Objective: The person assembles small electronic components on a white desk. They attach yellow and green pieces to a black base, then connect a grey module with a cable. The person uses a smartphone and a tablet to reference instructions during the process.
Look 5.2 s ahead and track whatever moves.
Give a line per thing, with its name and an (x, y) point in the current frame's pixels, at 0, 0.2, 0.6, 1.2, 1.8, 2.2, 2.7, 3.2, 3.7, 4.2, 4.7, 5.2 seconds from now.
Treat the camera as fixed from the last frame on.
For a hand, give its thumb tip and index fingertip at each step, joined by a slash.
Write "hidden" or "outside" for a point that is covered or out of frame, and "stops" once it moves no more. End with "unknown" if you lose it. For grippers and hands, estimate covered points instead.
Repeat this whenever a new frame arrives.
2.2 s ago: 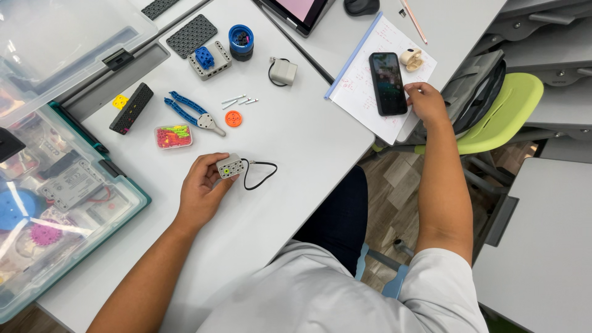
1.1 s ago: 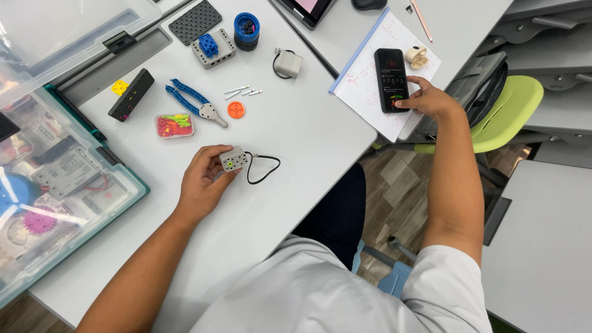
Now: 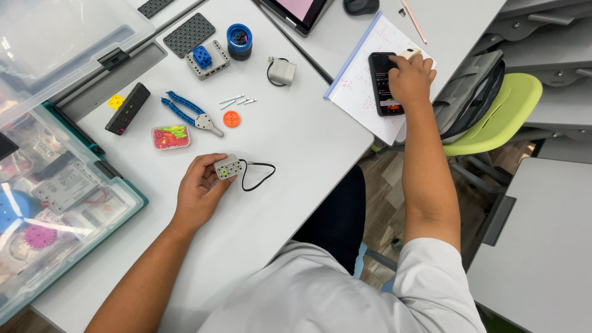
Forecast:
grey motor module with black cable: (228, 167) (228, 168) (228, 168) (228, 168) (227, 169) (228, 169) (228, 169) (228, 168) (228, 168) (227, 166) (214, 174) (210, 164)
left hand: (232, 180)/(227, 157) (232, 180)/(227, 157) (232, 180)/(227, 157) (234, 180)/(228, 158) (232, 181)/(226, 158) (233, 181)/(227, 158) (233, 181)/(227, 158) (233, 180)/(227, 157) (232, 180)/(227, 157) (232, 177)/(225, 155) (220, 187)/(212, 163) (218, 172)/(204, 152)
right hand: (393, 68)/(389, 56) (399, 78)/(392, 66) (393, 86)/(383, 81) (391, 91)/(381, 87) (396, 92)/(391, 79) (403, 91)/(400, 75) (402, 83)/(399, 67) (399, 84)/(397, 67) (408, 84)/(405, 67) (401, 85)/(399, 67) (318, 128)/(312, 116) (261, 153)/(251, 150)

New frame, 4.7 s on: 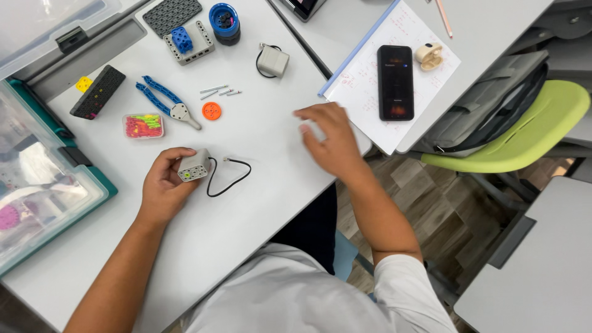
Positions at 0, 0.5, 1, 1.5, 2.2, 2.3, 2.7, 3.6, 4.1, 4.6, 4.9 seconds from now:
grey motor module with black cable: (194, 166) (190, 155) (178, 151) (178, 152) (198, 153) (198, 152) (194, 168) (158, 177) (173, 169) (178, 169) (178, 166)
small clear box of colourful pins: (144, 126) (144, 126) (144, 126) (144, 126) (144, 126) (144, 126) (145, 127) (172, 143) (178, 140) (179, 140) (183, 142)
left hand: (200, 179)/(193, 154) (198, 165)/(184, 143) (189, 153)/(172, 132) (188, 157)/(173, 134) (204, 162)/(190, 142) (205, 162)/(191, 143) (199, 174)/(188, 156) (171, 178)/(157, 164) (184, 176)/(167, 161) (189, 172)/(171, 160) (190, 169)/(171, 156)
right hand: (307, 128)/(302, 115) (240, 151)/(230, 147) (243, 125)/(237, 124) (234, 132)/(228, 131) (251, 125)/(245, 124) (246, 126)/(240, 125) (167, 134)/(147, 119) (184, 150)/(173, 138) (192, 144)/(181, 136) (187, 147)/(178, 134) (189, 142)/(180, 132)

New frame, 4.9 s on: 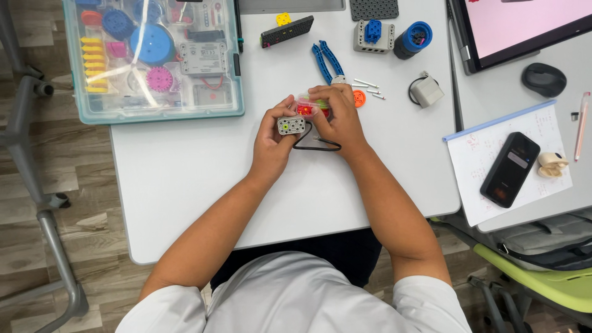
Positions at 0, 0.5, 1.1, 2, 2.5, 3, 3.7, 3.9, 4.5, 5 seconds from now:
grey motor module with black cable: (291, 125) (290, 128) (282, 128) (282, 135) (281, 133) stops
left hand: (297, 133)/(294, 114) (295, 135)/(293, 118) (290, 137)/(289, 118) (287, 145)/(288, 125) (287, 142)/(287, 123) (283, 141)/(286, 122) stops
right hand: (313, 111)/(313, 99) (342, 100)/(348, 83) (528, 166)/(528, 155) (515, 174)/(508, 165) (527, 177)/(522, 165) (524, 180)/(525, 165) (501, 165)/(531, 157) (482, 156)/(533, 146) (520, 182)/(527, 173) (508, 184)/(510, 168)

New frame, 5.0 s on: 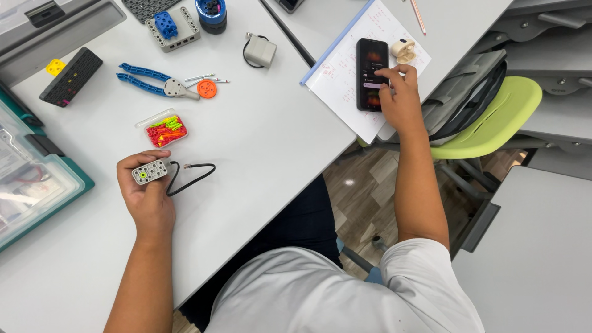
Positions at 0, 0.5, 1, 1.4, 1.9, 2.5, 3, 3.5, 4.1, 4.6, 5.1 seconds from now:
grey motor module with black cable: (150, 171) (153, 170) (153, 170) (162, 167) (172, 160) (150, 157) (154, 157) (161, 152) (163, 151) (166, 153) (166, 158)
left hand: (162, 176)/(148, 161) (163, 178)/(149, 159) (164, 178)/(150, 160) (172, 170)/(158, 156) (183, 166)/(164, 152) (157, 164)/(144, 149) (161, 162)/(149, 149) (169, 161)/(153, 145) (170, 158)/(156, 145) (170, 161)/(159, 146) (173, 164)/(163, 149)
right hand: (384, 87)/(378, 73) (382, 87)/(374, 77) (387, 86)/(378, 77) (363, 82)/(393, 56) (354, 77)/(381, 48) (175, 131)/(169, 121) (180, 126)/(175, 121) (184, 121)/(181, 116) (179, 126)/(176, 118) (173, 145)/(170, 141) (173, 146)/(170, 141)

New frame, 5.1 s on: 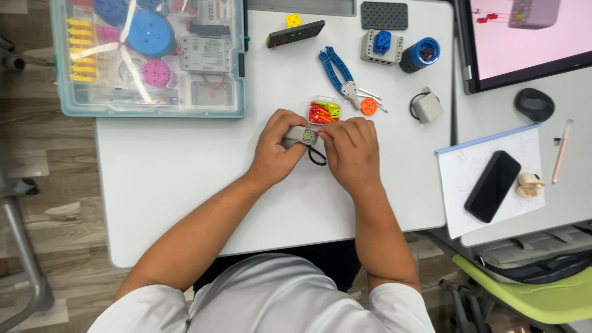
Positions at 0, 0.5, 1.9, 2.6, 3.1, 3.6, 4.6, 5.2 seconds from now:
grey motor module with black cable: (302, 136) (302, 133) (303, 126) (311, 129) (313, 134) (308, 133) (312, 122) (287, 113)
small red connector pin: (317, 132) hidden (329, 132) (327, 129) hidden hidden (335, 119) (302, 109)
left hand: (301, 144)/(307, 128) (305, 145)/(306, 126) (306, 136)/(296, 107) (320, 143)/(309, 114) (317, 146)/(309, 127) (317, 145)/(311, 117) (323, 133)/(313, 108) (297, 118)/(288, 104)
right hand: (320, 133)/(324, 129) (319, 135)/(321, 130) (332, 131)/(333, 127) (330, 132)/(332, 128) (326, 133)/(332, 128) (326, 131)/(331, 129) (342, 122)/(344, 116) (318, 124)/(322, 114)

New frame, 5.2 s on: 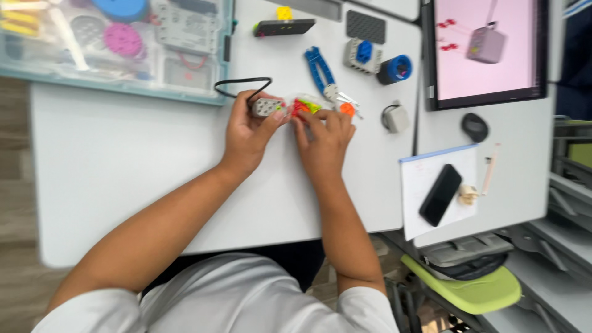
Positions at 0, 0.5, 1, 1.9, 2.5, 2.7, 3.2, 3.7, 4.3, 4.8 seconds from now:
grey motor module with black cable: (267, 107) (269, 109) (267, 107) (271, 114) (274, 121) (270, 112) (270, 116) (259, 109) (270, 107) (281, 117)
small red connector pin: (283, 105) (282, 107) (281, 105) hidden hidden hidden (282, 118) (271, 109) (280, 107) hidden
small red connector pin: hidden hidden hidden (288, 119) (286, 119) (285, 119) (277, 126) (268, 117) (277, 115) hidden
left hand: (278, 114)/(269, 98) (276, 115)/(269, 100) (275, 112)/(268, 98) (276, 117)/(272, 100) (288, 131)/(278, 106) (280, 120)/(274, 100) (265, 111)/(271, 99) (252, 101)/(261, 94) (262, 97)/(269, 93) (271, 105)/(284, 103)
right hand: (296, 123)/(301, 113) (289, 120)/(296, 115) (291, 117)/(293, 104) (291, 125)/(294, 120) (291, 130)/(295, 122) (289, 127)/(290, 120) (308, 120)/(307, 115) (309, 120)/(314, 116) (303, 105)/(305, 100) (292, 119)/(294, 113)

